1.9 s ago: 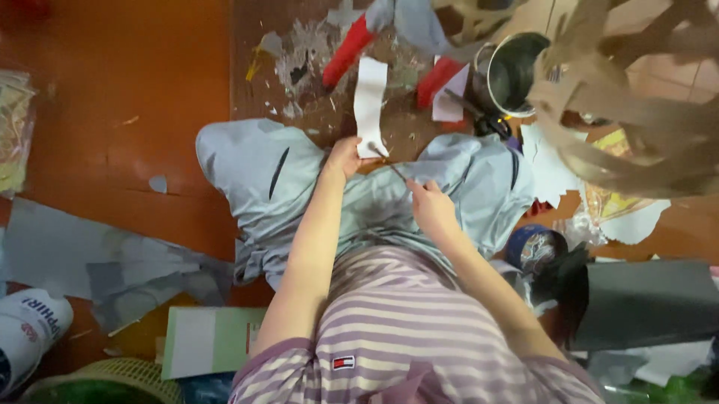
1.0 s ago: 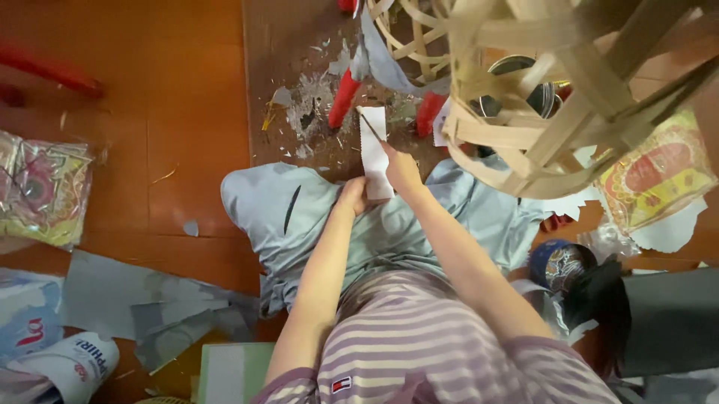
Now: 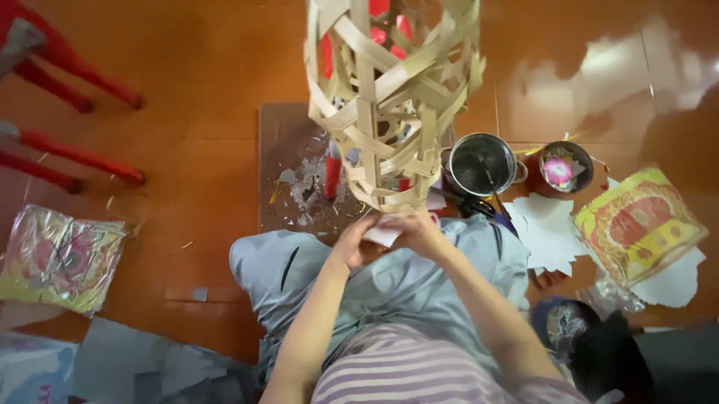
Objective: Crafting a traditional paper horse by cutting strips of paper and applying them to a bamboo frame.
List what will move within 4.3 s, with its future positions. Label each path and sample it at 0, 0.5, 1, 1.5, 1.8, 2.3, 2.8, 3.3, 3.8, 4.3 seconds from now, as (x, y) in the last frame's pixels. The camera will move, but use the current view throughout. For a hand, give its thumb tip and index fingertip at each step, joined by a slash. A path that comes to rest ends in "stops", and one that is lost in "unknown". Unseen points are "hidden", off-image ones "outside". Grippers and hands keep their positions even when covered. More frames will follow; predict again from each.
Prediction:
red and white paper strip: (384, 235) (348, 189) (343, 151) (358, 143) (367, 141) (383, 138) (376, 134) (331, 152) stops
red paper horse with bare bamboo head: (382, 79) (382, 79) (382, 79) (367, 85) (356, 81) (344, 88) (331, 98) (297, 130) stops
large dark gray paper sheets: (680, 378) (680, 378) (680, 378) (680, 378) (680, 378) (680, 378) (680, 378) (680, 378) (680, 378) outside
left hand: (368, 216)/(381, 216) (329, 192)/(328, 180) (307, 117)/(314, 111) (307, 113)/(312, 103) (302, 120)/(313, 118) (290, 120)/(297, 111) (250, 126)/(259, 104) (297, 214)/(311, 213) (459, 310)/(463, 308) (479, 324)/(480, 323)
right hand: (396, 238)/(386, 218) (411, 190)/(410, 175) (403, 123)/(403, 110) (403, 113)/(400, 102) (411, 102)/(406, 93) (405, 125)/(405, 105) (386, 140)/(387, 95) (462, 207)/(471, 192) (594, 375)/(595, 375) (644, 355)/(627, 337)

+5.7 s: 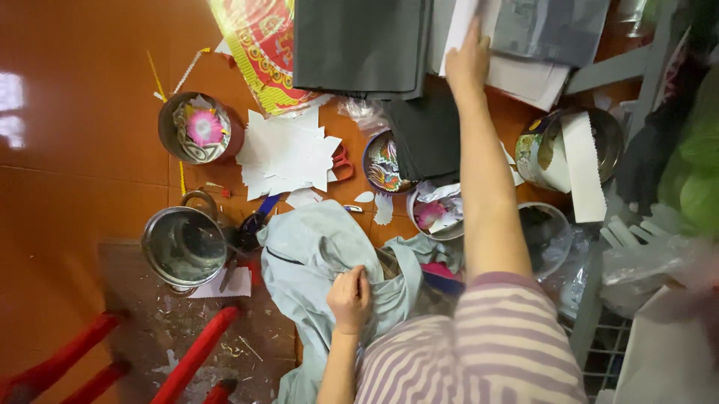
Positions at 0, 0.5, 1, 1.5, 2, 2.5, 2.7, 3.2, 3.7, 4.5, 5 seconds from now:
red paper horse with bare bamboo head: (129, 370) (129, 370) (129, 370) (129, 370) (49, 291) (31, 230) (24, 202) (2, 126) (75, 96) stops
large folded red and white paper sheet: (466, 28) (470, 8) (356, 117) outside outside outside outside outside outside (139, 402) (183, 352)
left hand: (362, 273)/(362, 269) (362, 273)/(356, 258) (326, 302)/(278, 258) outside outside outside outside outside outside outside (242, 384)/(221, 384)
right hand: (453, 51)/(479, 18) outside (363, 197)/(354, 182) (407, 359)/(380, 362) (144, 348)/(125, 347) unknown

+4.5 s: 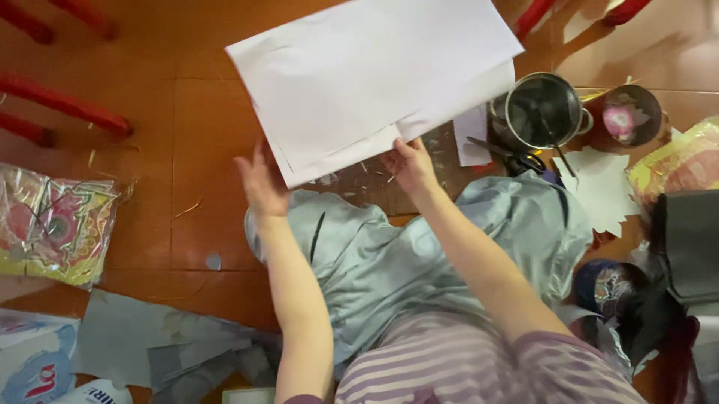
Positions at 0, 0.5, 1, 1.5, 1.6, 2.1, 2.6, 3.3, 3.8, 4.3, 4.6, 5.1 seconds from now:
large folded red and white paper sheet: (376, 84) (378, 109) (378, 114) (373, 105) (371, 94) (366, 53) (372, 62) (380, 70) (379, 80) (380, 77) (383, 81) (379, 84)
left hand: (235, 158)/(265, 131) (313, 168)/(295, 142) (310, 171)/(292, 145) (299, 158)/(288, 142) (298, 156)/(289, 147) (293, 166)/(287, 159) (299, 167)/(296, 173) (305, 179)/(299, 179) (308, 191)/(304, 192) (302, 185)/(297, 186) (305, 188)/(304, 190) (304, 189)/(302, 192)
right hand: (397, 139)/(400, 124) (375, 171)/(373, 178) (384, 150)/(379, 135) (365, 124)/(361, 122) (358, 86)/(360, 84) (360, 41)/(356, 13) (484, 114)/(488, 113) (489, 125)/(494, 115) (487, 127)/(487, 116) (486, 132)/(489, 120) (487, 128)/(488, 121) (485, 129)/(485, 124)

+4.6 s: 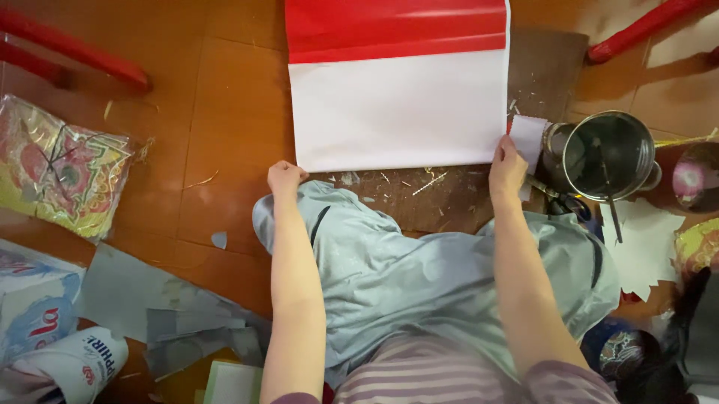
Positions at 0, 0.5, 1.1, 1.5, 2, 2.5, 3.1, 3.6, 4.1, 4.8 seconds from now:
large folded red and white paper sheet: (399, 73) (395, 75) (396, 81) (391, 82) (402, 90) (392, 85) (380, 69) (392, 58) (392, 127) (404, 119)
left hand: (302, 170)/(300, 172) (301, 171)/(299, 174) (303, 173)/(295, 173) (304, 160)/(305, 158) (316, 169)/(309, 154) (310, 176)/(303, 154) (305, 164)/(305, 168) (308, 158)/(308, 160) (316, 153)/(310, 143) (307, 160)/(303, 161)
right hand: (500, 143)/(502, 136) (498, 143)/(499, 137) (500, 142)/(503, 135) (503, 133)/(504, 132) (333, 165)/(322, 147) (453, 141)/(464, 113) outside outside (501, 139)/(493, 134) (506, 132)/(509, 99)

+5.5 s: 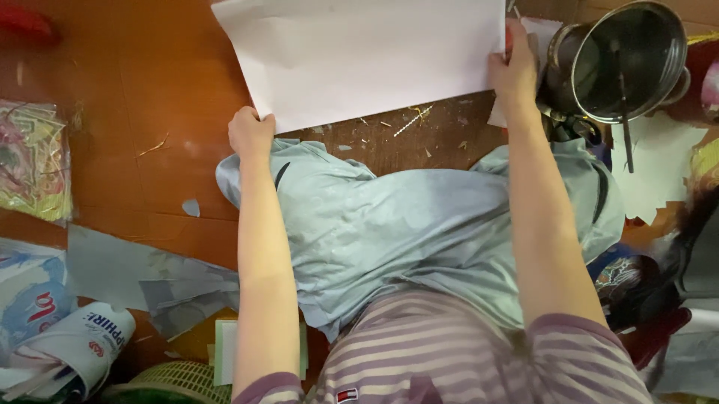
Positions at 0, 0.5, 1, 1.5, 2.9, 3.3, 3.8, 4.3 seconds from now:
large folded red and white paper sheet: (371, 58) (358, 51) (375, 52) (374, 42) (388, 51) (381, 36) (378, 36) (375, 53)
left hand: (269, 117)/(260, 122) (342, 48)/(316, 5) (333, 28)/outside (329, 25)/outside (296, 36)/(267, 1) (285, 83)/(244, 67) (290, 101)/(277, 95) (285, 117)/(272, 110)
right hand: (496, 58)/(514, 17) (478, 63)/(490, 50) (491, 59)/(512, 58) (483, 67)/(488, 49) (464, 21)/outside (450, 71)/(474, 29) (463, 80)/(485, 47) (583, 113)/(578, 106)

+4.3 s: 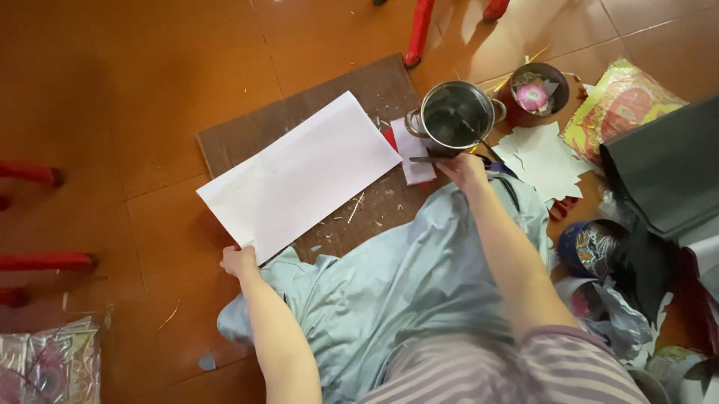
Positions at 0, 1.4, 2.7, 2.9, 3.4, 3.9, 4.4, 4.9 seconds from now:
large folded red and white paper sheet: (300, 176) (287, 166) (314, 161) (316, 162) (311, 160) (312, 163) stops
black-handled scissors: (455, 160) (427, 194) (282, 259) (285, 259) (263, 248) (257, 241) (261, 244) (242, 231)
left hand: (249, 247)/(237, 247) (249, 234)/(235, 224) (269, 228)/(248, 211) (271, 227)/(249, 210) (270, 227)/(244, 209) (267, 230)/(245, 212) (245, 216)/(244, 218) (258, 224)/(235, 213)
right hand: (460, 150)/(454, 148) (461, 196)/(453, 177) (299, 260)/(305, 266) (300, 265)/(307, 267) (280, 249)/(294, 257) (272, 245)/(282, 250) (278, 251)/(284, 249) (260, 237)/(272, 238)

